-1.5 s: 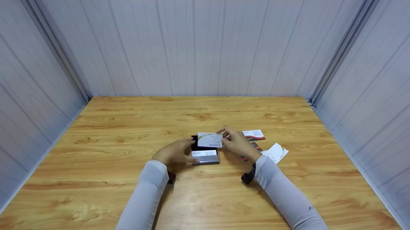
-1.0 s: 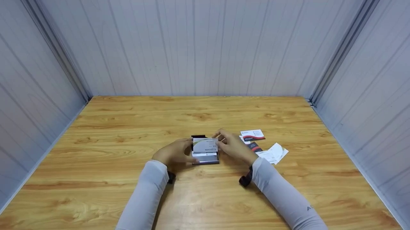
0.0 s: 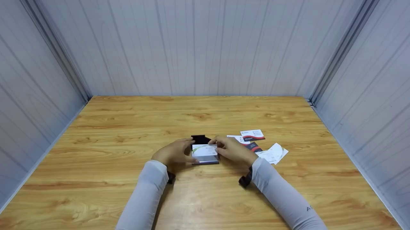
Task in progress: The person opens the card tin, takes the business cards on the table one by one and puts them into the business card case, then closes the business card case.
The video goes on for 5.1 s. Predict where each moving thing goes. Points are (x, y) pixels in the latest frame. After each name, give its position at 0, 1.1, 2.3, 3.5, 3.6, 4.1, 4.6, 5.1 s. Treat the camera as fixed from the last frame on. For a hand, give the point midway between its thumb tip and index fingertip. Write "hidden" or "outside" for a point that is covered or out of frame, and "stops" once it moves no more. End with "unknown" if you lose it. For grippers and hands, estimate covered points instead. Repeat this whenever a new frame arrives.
white business card with green arc: (267, 156) (267, 156) (267, 156) (264, 157) (264, 157) (260, 154) (251, 149) (236, 142)
right hand: (210, 146) (211, 151) (244, 146) (260, 155) (259, 154) (257, 148) (248, 141) (238, 134)

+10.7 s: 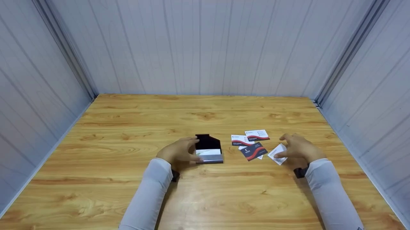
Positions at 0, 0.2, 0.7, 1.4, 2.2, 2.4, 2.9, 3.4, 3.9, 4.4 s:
white business card with green arc: (278, 154) (279, 154) (279, 153) (279, 150) (282, 147) (280, 145) (267, 140) (250, 134) (227, 136) (211, 142)
right hand: (274, 147) (276, 150) (275, 150) (278, 148) (283, 134) (282, 133) (272, 132) (255, 127) (231, 130) (216, 137)

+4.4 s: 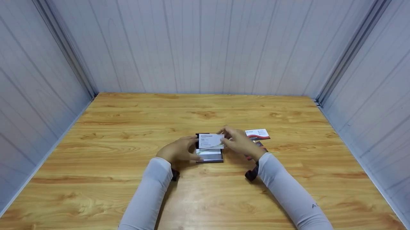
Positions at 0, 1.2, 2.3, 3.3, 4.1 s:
white business card with green arc: (211, 141) (209, 147) (208, 151) stops
right hand: (217, 136) (214, 143) (213, 149) (222, 141) (249, 131)

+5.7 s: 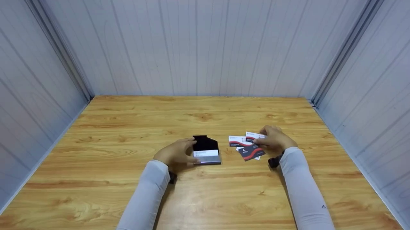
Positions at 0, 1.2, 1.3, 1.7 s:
right hand: (255, 137) (260, 139) (261, 138) (263, 132)

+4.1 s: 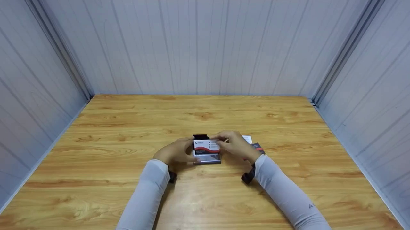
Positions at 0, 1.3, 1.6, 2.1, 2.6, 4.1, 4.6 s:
right hand: (211, 139) (211, 140) (211, 140) (211, 143) (210, 148) (233, 144) (250, 146)

